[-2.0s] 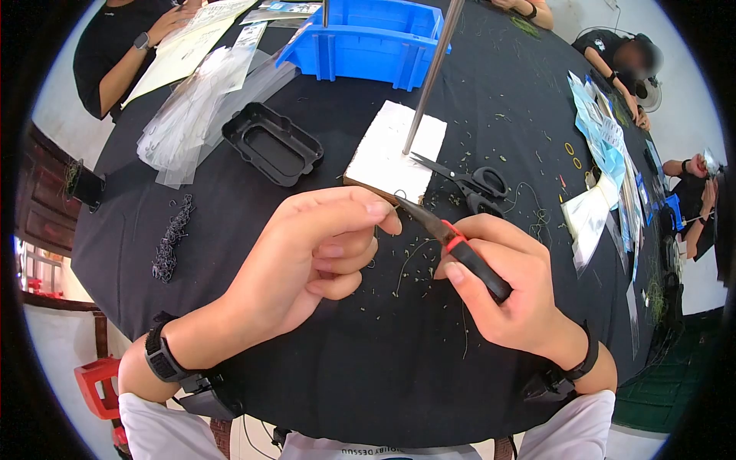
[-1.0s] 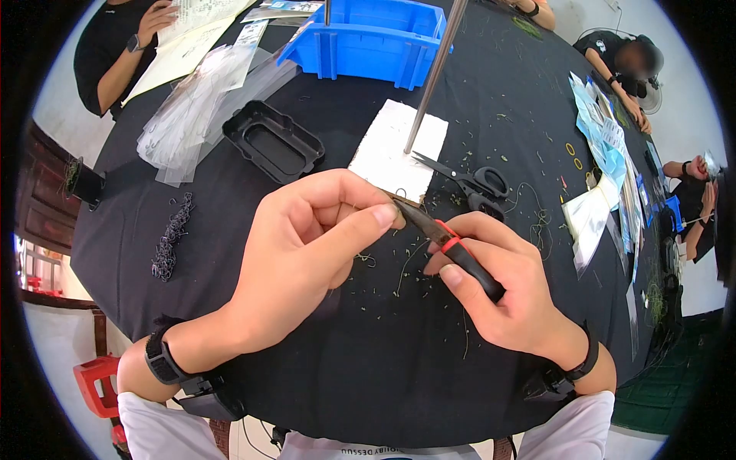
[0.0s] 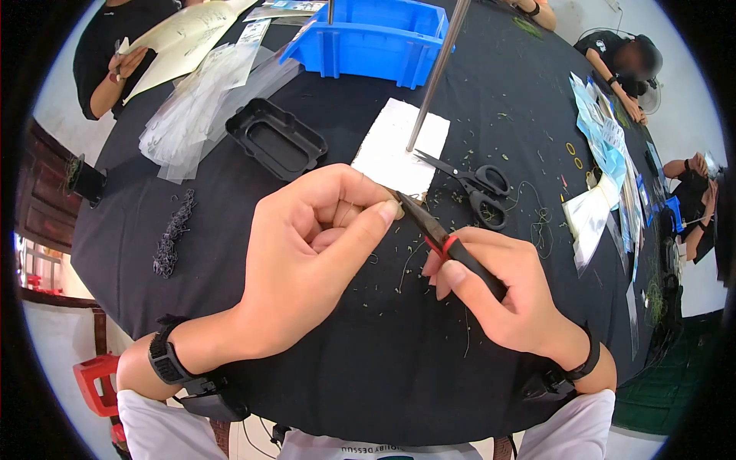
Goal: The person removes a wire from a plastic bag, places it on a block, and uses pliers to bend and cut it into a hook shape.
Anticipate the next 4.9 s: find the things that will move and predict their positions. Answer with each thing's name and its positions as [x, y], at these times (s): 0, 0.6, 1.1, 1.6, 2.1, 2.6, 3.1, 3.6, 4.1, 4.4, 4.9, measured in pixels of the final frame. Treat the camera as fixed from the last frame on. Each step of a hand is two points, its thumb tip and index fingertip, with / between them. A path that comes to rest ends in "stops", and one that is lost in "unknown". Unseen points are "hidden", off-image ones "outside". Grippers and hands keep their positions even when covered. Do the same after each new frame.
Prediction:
red and black needle-nose pliers: [446, 243] [445, 241] [463, 209] [474, 208] [467, 207] [451, 222] [453, 215] [455, 227] [473, 209] [483, 200] [474, 254]
small thin green wire piece: [396, 200] [392, 196] [432, 259] [433, 261] [398, 202] [387, 194] [390, 190] [394, 191] [398, 203] [413, 220] [438, 271]
left hand: [386, 206]/[386, 212] [373, 202]/[376, 207] [408, 263]/[424, 258] [418, 257]/[417, 264] [386, 207]/[390, 209] [377, 202]/[383, 201] [373, 196]/[379, 197] [378, 199]/[383, 200] [380, 215]/[390, 218] [397, 224]/[404, 230] [426, 273]/[430, 282]
right hand: [452, 269]/[450, 284] [444, 269]/[443, 278] [449, 262]/[441, 264] [455, 262]/[452, 253] [462, 242]/[463, 217] [455, 257]/[459, 230] [456, 254]/[461, 224] [445, 260]/[464, 245] [475, 216]/[493, 225] [470, 234]/[474, 214] [454, 277]/[460, 255]

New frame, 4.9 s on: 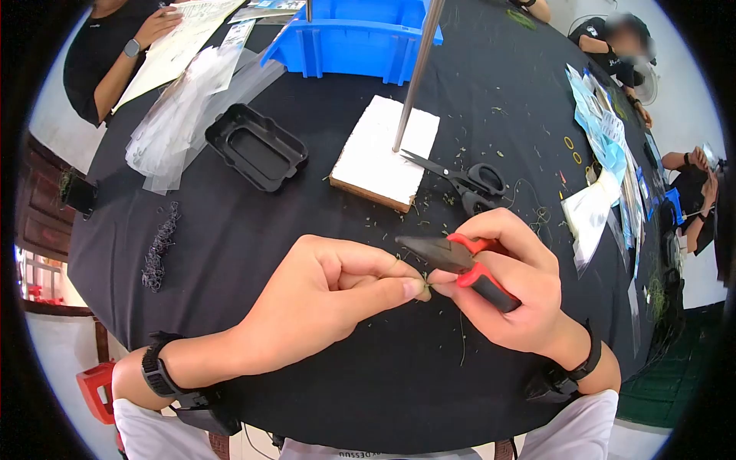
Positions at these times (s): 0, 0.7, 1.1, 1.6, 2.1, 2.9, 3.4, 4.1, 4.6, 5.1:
red and black needle-nose pliers: [465, 263] [467, 240] [444, 249] [441, 258] [439, 266] [441, 270] [440, 267] [453, 240] [459, 237] [453, 244]
small thin green wire piece: [425, 283] [403, 245] [383, 219] [389, 231] [394, 242] [395, 246] [393, 242] [385, 223] stops
left hand: [411, 286]/[417, 294] [383, 252]/[390, 253] [359, 220]/[371, 227] [369, 237]/[379, 234] [377, 248]/[383, 245] [378, 252]/[385, 245] [373, 247]/[380, 242] [365, 227]/[379, 236] [361, 222]/[376, 229] [365, 233]/[370, 225]
right hand: [443, 287]/[449, 265] [450, 269]/[451, 248] [453, 284]/[432, 257] [434, 297]/[430, 273] [437, 300]/[441, 297] [438, 301]/[442, 296] [434, 303]/[436, 286] [449, 273]/[458, 239] [454, 268]/[464, 236] [453, 273]/[468, 250]

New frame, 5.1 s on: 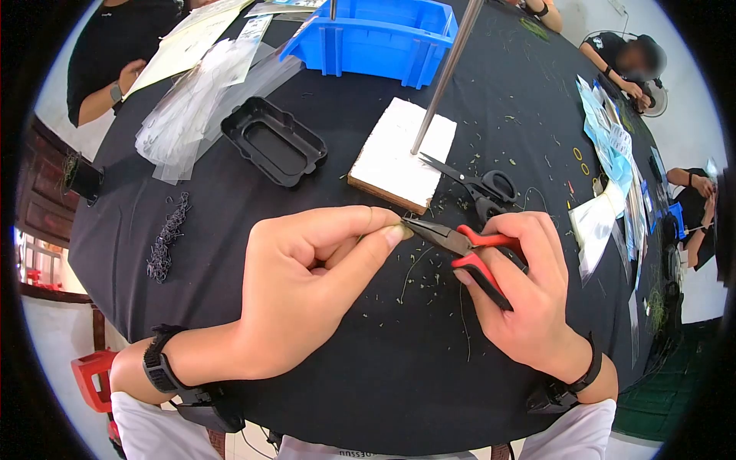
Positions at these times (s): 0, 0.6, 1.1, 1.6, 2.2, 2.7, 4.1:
red and black needle-nose pliers: [468, 247] [474, 258] [473, 252] [504, 224] [473, 250] [476, 260] [459, 223]
small thin green wire piece: [405, 223] [413, 232] [412, 225] [436, 273] [445, 302] [448, 305] [434, 263]
left hand: [388, 232]/[391, 226] [392, 239]/[397, 235] [389, 237]/[393, 229] [414, 269]/[412, 264] [421, 304]/[425, 293] [425, 307]/[430, 296] [415, 270]/[409, 261]
right hand: [466, 276]/[483, 254] [459, 285]/[472, 270] [460, 282]/[463, 276] [470, 275]/[466, 257] [458, 311]/[453, 307] [461, 313]/[460, 307] [502, 220]/[509, 191]

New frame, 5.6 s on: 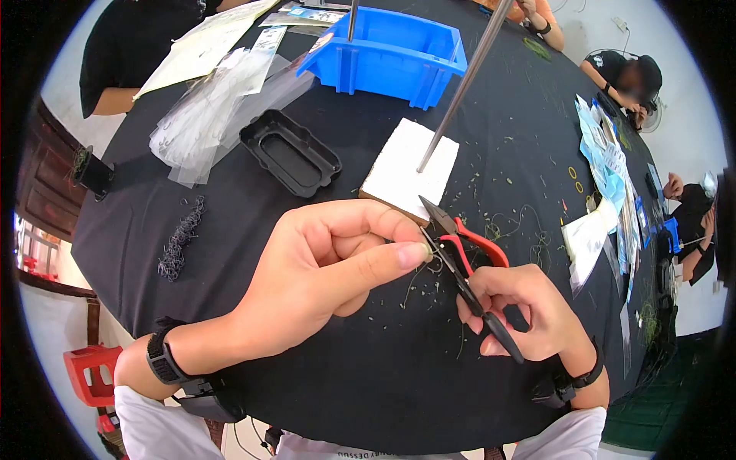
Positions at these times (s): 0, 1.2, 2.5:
black scissors: [468, 293] [497, 217] [488, 213]
left hand: [408, 256]/[411, 249] [414, 258]/[412, 254] [367, 393]/[345, 411]
right hand: [466, 350]/[473, 315] [501, 246]/[510, 230] [512, 229]/[502, 222]

